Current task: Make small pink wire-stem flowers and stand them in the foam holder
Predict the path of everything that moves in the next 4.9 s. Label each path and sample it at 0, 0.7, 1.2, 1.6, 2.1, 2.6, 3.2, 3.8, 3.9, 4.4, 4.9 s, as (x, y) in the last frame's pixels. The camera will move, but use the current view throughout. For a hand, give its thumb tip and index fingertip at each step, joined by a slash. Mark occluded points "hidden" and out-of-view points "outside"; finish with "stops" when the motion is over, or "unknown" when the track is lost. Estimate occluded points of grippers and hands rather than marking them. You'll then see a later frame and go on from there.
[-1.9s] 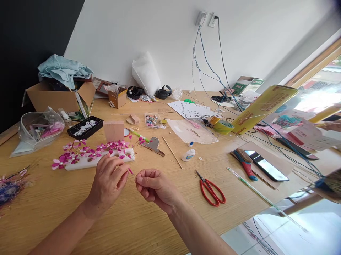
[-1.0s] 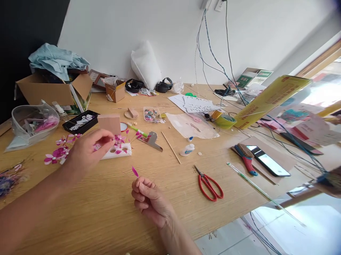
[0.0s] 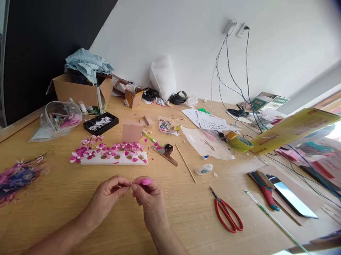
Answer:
magenta petal on wire stem: (145, 182) (122, 174) (102, 167) (98, 164) (101, 163) (101, 162) (101, 162) (98, 165) (99, 164) (98, 165) (95, 166)
left hand: (130, 187)/(131, 190) (90, 182)/(104, 178) (70, 180)/(86, 177) (74, 178)/(89, 172) (77, 179)/(90, 172) (78, 179)/(91, 174) (78, 179)/(90, 174) (78, 177)/(90, 167) stops
right hand: (131, 185)/(134, 187) (116, 171)/(113, 174) (96, 165)/(96, 166) (94, 160)/(96, 162) (97, 160)/(99, 162) (98, 160)/(99, 163) (99, 161)/(98, 161) (97, 171)/(96, 160) (97, 171)/(95, 160) (98, 172)/(92, 164) (88, 177)/(83, 183)

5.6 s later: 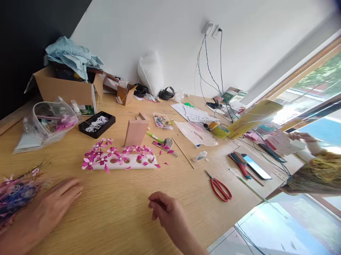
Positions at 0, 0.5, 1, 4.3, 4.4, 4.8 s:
right hand: (152, 204)/(148, 204) (169, 171)/(166, 167) (161, 168)/(163, 171) (156, 135)/(159, 140) (162, 132)/(163, 137) (166, 171)/(166, 170)

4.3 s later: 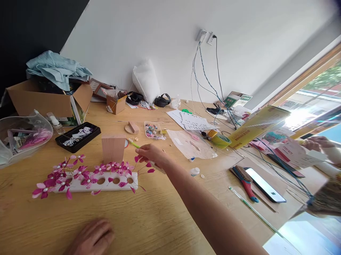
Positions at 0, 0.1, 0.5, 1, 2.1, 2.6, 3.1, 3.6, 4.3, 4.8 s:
pale pink two-petal wire sprig: hidden hidden hidden hidden (133, 184) (138, 183) (155, 177) (118, 229) (117, 232) (117, 232)
magenta two-petal wire sprig: hidden hidden hidden hidden hidden (140, 199) (140, 199) (140, 199) (141, 191) (141, 191)
right hand: (136, 151)/(139, 156) (143, 146)/(144, 152) (145, 194)/(145, 193) (136, 192)/(141, 200) (153, 188)/(155, 197) (160, 183)/(161, 193) (177, 189)/(179, 197) (152, 235)/(154, 247) (138, 191)/(137, 189) (142, 186)/(137, 184)

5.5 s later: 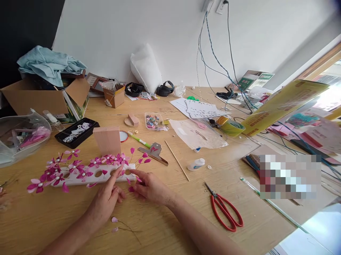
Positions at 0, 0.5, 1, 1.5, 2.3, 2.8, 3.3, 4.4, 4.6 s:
white foam holder with holes: (94, 175) (95, 175) (95, 174) (95, 174) (94, 176) (94, 176) (94, 176) (111, 176) (111, 174)
left hand: (120, 187)/(123, 168) (120, 187)/(126, 173) (121, 184)/(122, 169) (119, 182)/(120, 169) (102, 205)/(111, 194) (90, 207)/(110, 202) (107, 206)/(118, 198) (120, 170)/(117, 175) (121, 168)/(119, 172)
right hand: (133, 188)/(125, 173) (133, 186)/(123, 174) (131, 186)/(124, 174) (132, 189)/(123, 175) (140, 184)/(137, 180) (140, 178)/(136, 179) (136, 179)/(134, 180) (138, 178)/(135, 177) (141, 176)/(138, 176)

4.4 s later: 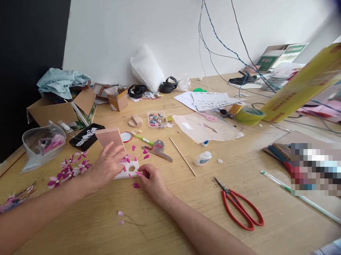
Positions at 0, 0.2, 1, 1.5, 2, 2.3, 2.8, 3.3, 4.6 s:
magenta petal sprig on thin wire: hidden hidden hidden hidden (94, 236) outside (88, 247) hidden (100, 228)
white foam holder with holes: (116, 174) (117, 173) (119, 173) (103, 173) stops
left hand: (123, 167)/(120, 172) (124, 166)/(122, 170) (126, 164)/(126, 168) (99, 151)/(105, 157) (109, 225)/(107, 223) (105, 246)/(104, 242) (102, 244)/(99, 247) (101, 224)/(100, 245) (117, 223)/(106, 229)
right hand: (141, 175)/(137, 174) (143, 172)/(140, 173) (145, 172)/(142, 173) (144, 171)/(142, 173) (140, 212)/(123, 209) (122, 224)/(116, 220) (115, 222)/(117, 233) (111, 234)/(121, 234) (138, 221)/(135, 219)

